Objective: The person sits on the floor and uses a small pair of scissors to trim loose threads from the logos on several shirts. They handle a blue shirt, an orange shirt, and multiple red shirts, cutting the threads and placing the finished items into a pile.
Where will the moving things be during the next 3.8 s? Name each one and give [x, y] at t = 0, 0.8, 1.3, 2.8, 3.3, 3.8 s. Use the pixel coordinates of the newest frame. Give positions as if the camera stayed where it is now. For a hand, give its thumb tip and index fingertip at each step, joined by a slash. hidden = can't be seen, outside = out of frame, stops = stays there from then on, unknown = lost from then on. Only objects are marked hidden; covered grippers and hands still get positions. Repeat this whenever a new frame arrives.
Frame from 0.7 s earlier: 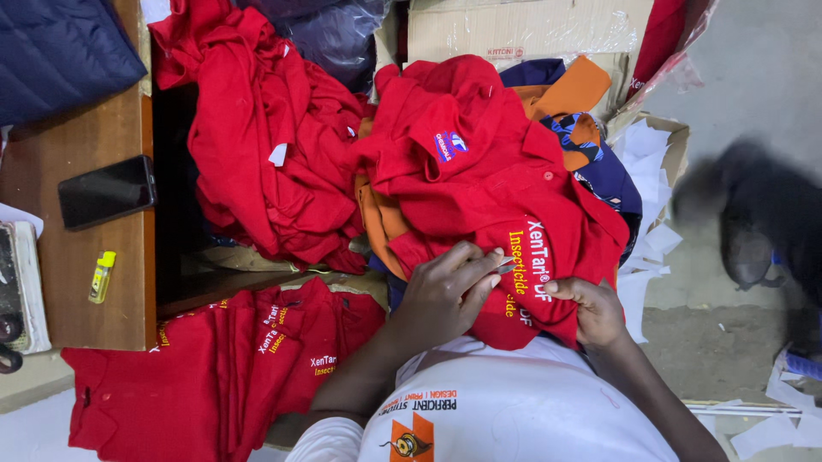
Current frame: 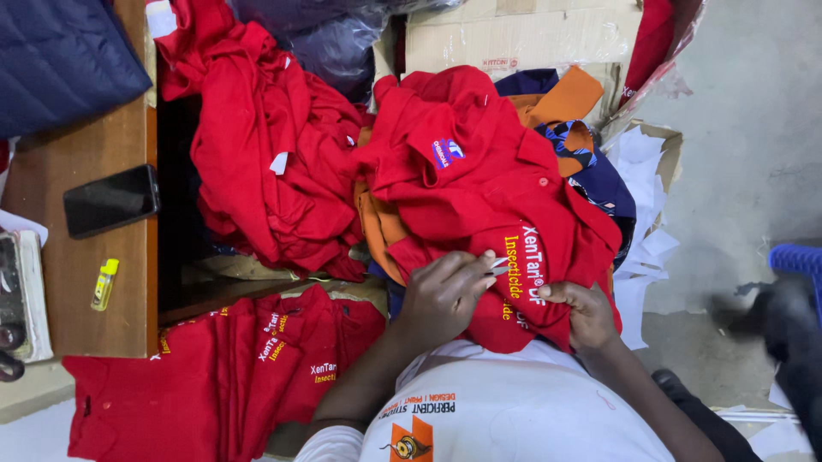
red polo shirt with XenTari logo: [488, 209] [476, 205] [503, 198] [469, 205] [480, 188] [483, 186]
small red thread scissors: [496, 266] [452, 241] [431, 230] [91, 323] stops
left hand: [496, 279]/[500, 259] [458, 266]/[485, 261] [459, 240]/[458, 205] [522, 276]/[483, 260] [481, 286]/[497, 280] [513, 302]/[520, 300]
right hand: [555, 298]/[549, 275] [544, 245]/[512, 238] [584, 238]/[547, 233] [485, 332]/[491, 313] [548, 230]/[538, 184] [539, 221]/[540, 225]

